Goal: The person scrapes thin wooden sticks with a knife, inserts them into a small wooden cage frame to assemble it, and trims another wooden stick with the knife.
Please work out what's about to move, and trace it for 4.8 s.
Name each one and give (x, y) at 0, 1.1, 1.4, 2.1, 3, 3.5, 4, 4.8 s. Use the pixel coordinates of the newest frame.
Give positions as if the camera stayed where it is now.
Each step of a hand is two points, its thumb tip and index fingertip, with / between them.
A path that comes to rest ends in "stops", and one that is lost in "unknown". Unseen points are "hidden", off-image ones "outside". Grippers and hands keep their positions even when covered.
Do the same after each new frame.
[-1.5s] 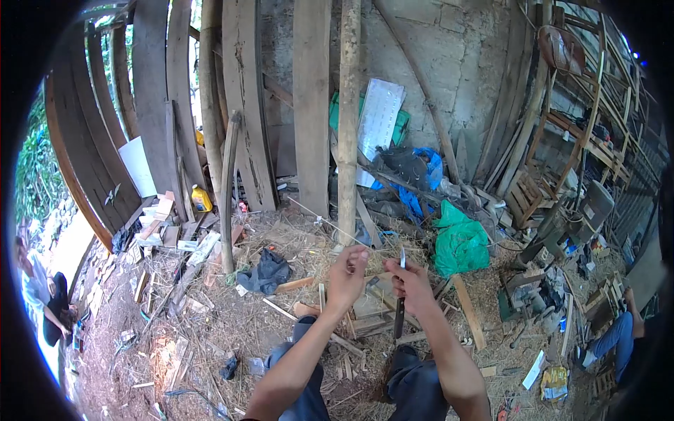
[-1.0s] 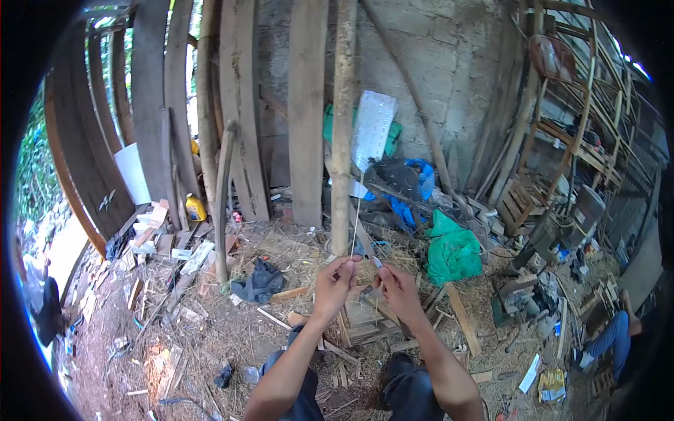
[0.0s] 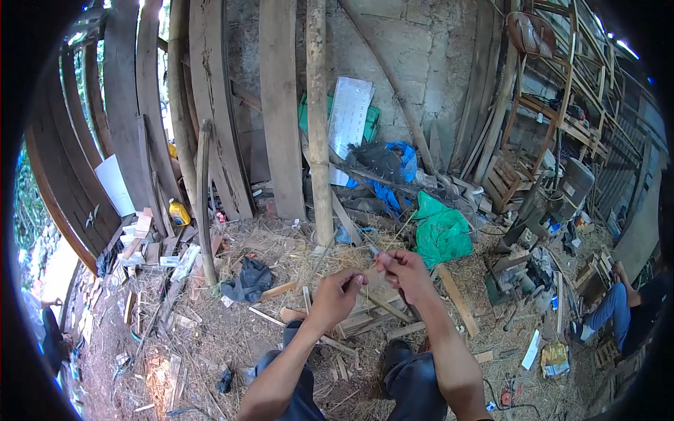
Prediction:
knife with dark handle: (398, 284) (395, 287) (399, 287) (416, 276) (400, 289) (392, 289) (385, 290) (401, 288)
thin wooden stick: (385, 253) (367, 266) (369, 270) (379, 265) (389, 258) (385, 257) (382, 255) (372, 270)
left hand: (360, 279)/(362, 280) (351, 280)/(354, 280) (352, 283)/(355, 285) (349, 287)/(353, 290) (362, 284)/(364, 285) (357, 282)/(360, 281) (358, 282)/(359, 281) (353, 285)/(356, 287)
right hand: (383, 256)/(379, 261) (379, 262)/(375, 265) (387, 256)/(383, 260) (410, 247)/(408, 251) (387, 259)/(385, 264) (378, 263)/(376, 269) (369, 267)/(369, 275) (392, 253)/(388, 258)

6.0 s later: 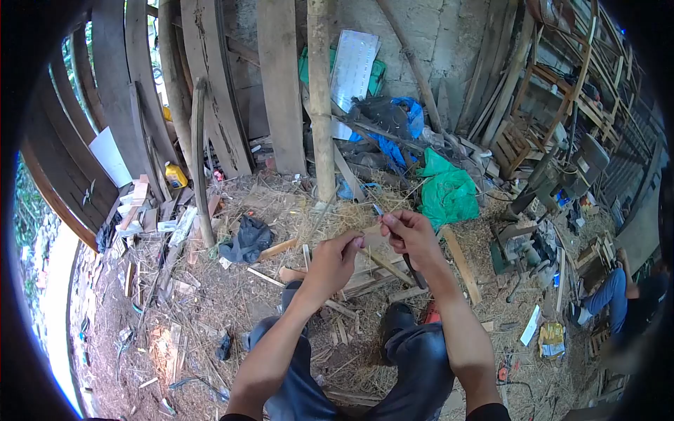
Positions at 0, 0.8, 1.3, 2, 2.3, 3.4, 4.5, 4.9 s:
knife with dark handle: (401, 248) (403, 257) (399, 250) (415, 256) (413, 258) (418, 249) (414, 238) (409, 246)
left hand: (356, 240)/(358, 239) (361, 246)/(365, 244) (357, 247)/(360, 248) (357, 249)/(358, 251) (356, 250)/(358, 249) (358, 252)/(360, 255) (356, 242)/(359, 245) (365, 245)/(365, 241)
right hand: (388, 216)/(384, 222) (388, 222)/(385, 227) (382, 223)/(378, 227) (402, 216)/(397, 221) (399, 217)/(394, 220) (406, 212)/(402, 218) (399, 208)/(398, 207) (390, 218)/(387, 217)

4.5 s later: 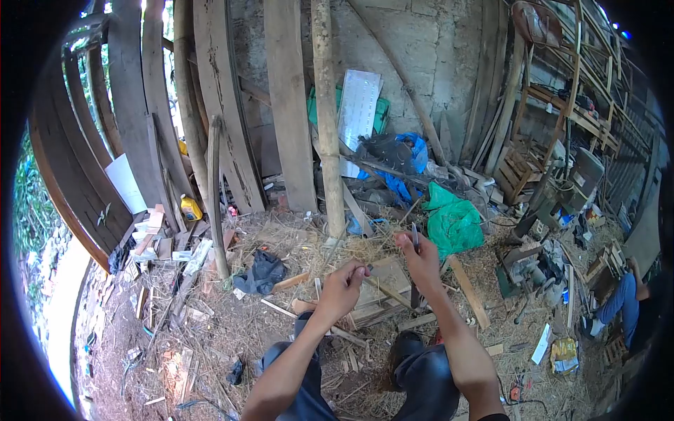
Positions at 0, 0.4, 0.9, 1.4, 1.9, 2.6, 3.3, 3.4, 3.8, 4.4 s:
knife with dark handle: (415, 265) (410, 273) (404, 277) (396, 276) (396, 282) (402, 277) (397, 272) (396, 266) (405, 262) (401, 263)
thin wooden stick: (388, 258) (388, 252) (384, 247) (374, 247) (365, 257) (381, 253) (373, 262) stops
left hand: (362, 271)/(365, 273) (370, 273)/(371, 269) (370, 272)/(370, 269) (370, 275)/(368, 273) (364, 266)/(363, 264) (375, 277)/(372, 271) (362, 272)/(361, 270) (364, 272)/(362, 271) (362, 271)/(359, 268) (355, 265)/(354, 261)
right hand: (400, 240)/(400, 238) (392, 248)/(390, 248) (385, 254)/(382, 256) (376, 259)/(374, 259) (372, 267)/(371, 268) (384, 252)/(382, 255) (392, 248)/(380, 248) (391, 248)/(380, 251) (400, 244)/(392, 243) (394, 246)/(386, 248)

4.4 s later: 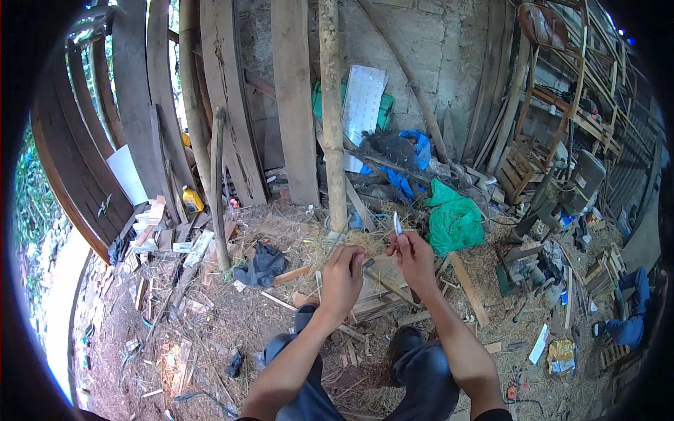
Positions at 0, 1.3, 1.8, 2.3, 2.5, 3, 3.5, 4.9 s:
knife with dark handle: (405, 256) (415, 252) (389, 269) (392, 270) (408, 264) (400, 271) (397, 280) (408, 276)
thin wooden stick: (379, 256) (391, 253) (393, 233) (389, 241) (391, 246) (400, 226) (392, 237) (399, 242)
left hand: (360, 256)/(359, 252) (372, 265)/(370, 262) (368, 260)/(366, 257) (370, 259)/(369, 255) (371, 261)/(369, 258) (369, 260)/(370, 259) (369, 260)/(369, 259) (376, 264)/(373, 263)
right hand: (399, 238)/(391, 240) (415, 228)/(404, 233) (375, 253)/(371, 251) (381, 250)/(376, 253) (395, 242)/(392, 246) (385, 250)/(381, 250) (383, 251)/(379, 257) (392, 250)/(393, 257)

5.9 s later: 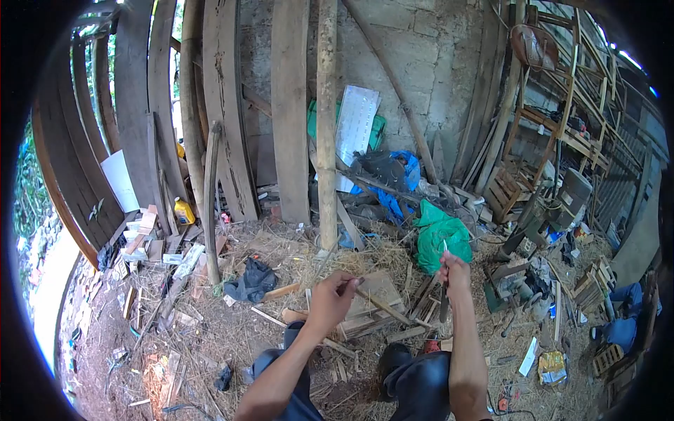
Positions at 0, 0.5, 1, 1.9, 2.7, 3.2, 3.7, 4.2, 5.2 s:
knife with dark handle: (444, 282) (395, 285) (382, 292) (380, 281) (386, 288) (392, 293) (406, 282) (420, 275) (405, 284)
thin wooden stick: (394, 270) (352, 252) (331, 239) (345, 243) (379, 257) (377, 273) (386, 275) (390, 273) (382, 275)
left hand: (354, 283)/(352, 281) (352, 267)/(353, 265) (344, 267)/(342, 262) (345, 265)/(344, 261) (364, 279)/(369, 278) (367, 285)/(369, 285) (373, 289)/(376, 289) (372, 291)/(374, 291) (371, 286)/(369, 283)
right hand: (443, 252)/(440, 254) (373, 264)/(375, 262) (359, 291)/(363, 288) (370, 274)/(366, 269) (373, 272)/(370, 272) (379, 275)/(377, 276) (397, 261)/(394, 265) (419, 248)/(415, 250) (392, 264)/(390, 267)

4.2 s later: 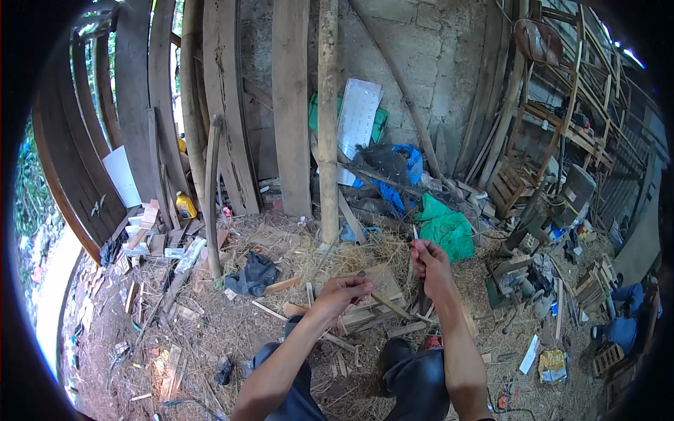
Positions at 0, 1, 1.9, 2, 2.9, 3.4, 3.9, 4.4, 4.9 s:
knife with dark handle: (420, 269) (405, 279) (401, 279) (404, 279) (445, 270) (408, 278) (419, 275) (407, 280) (439, 270)
left hand: (370, 285)/(372, 285) (370, 280)/(367, 277) (367, 276)/(365, 275) (368, 279)/(368, 278) (368, 286)/(369, 287) (361, 277)/(360, 272) (367, 280)/(365, 276) (361, 279)/(358, 275) (353, 277)/(352, 272)
right hand: (419, 242)/(415, 244) (392, 258)/(389, 261) (390, 254)/(385, 259) (394, 253)/(389, 258) (447, 237)/(440, 242) (401, 248)/(395, 250) (414, 246)/(408, 250) (397, 252)/(390, 253) (444, 239)/(439, 238)

